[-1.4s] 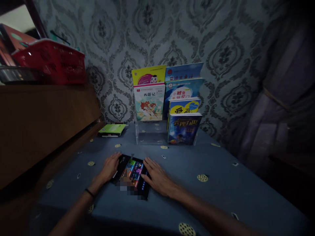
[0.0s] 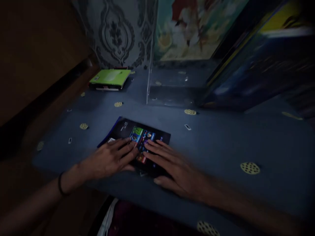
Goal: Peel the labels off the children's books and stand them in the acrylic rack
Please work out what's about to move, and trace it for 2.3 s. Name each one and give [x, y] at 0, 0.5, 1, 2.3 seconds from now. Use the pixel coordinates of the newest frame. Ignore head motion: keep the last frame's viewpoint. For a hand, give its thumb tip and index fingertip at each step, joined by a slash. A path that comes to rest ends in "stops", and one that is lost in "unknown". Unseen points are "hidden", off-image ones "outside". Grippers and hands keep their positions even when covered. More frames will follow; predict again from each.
dark book with colorful pictures: [137, 144] [138, 149] [142, 146] [145, 147]
left hand: [134, 170]/[138, 152] [125, 164]/[135, 154] [112, 158]/[122, 148] [130, 126]/[134, 117]
right hand: [151, 185]/[142, 153] [152, 176]/[141, 160] [165, 153]/[156, 144] [139, 140]/[136, 127]

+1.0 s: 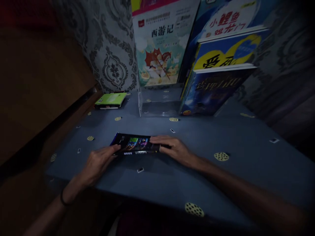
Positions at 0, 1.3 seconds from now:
dark book with colorful pictures: [136, 144] [141, 149]
left hand: [115, 154]/[122, 146] [128, 133]/[131, 126]
right hand: [154, 148]/[147, 142] [136, 144]/[133, 134]

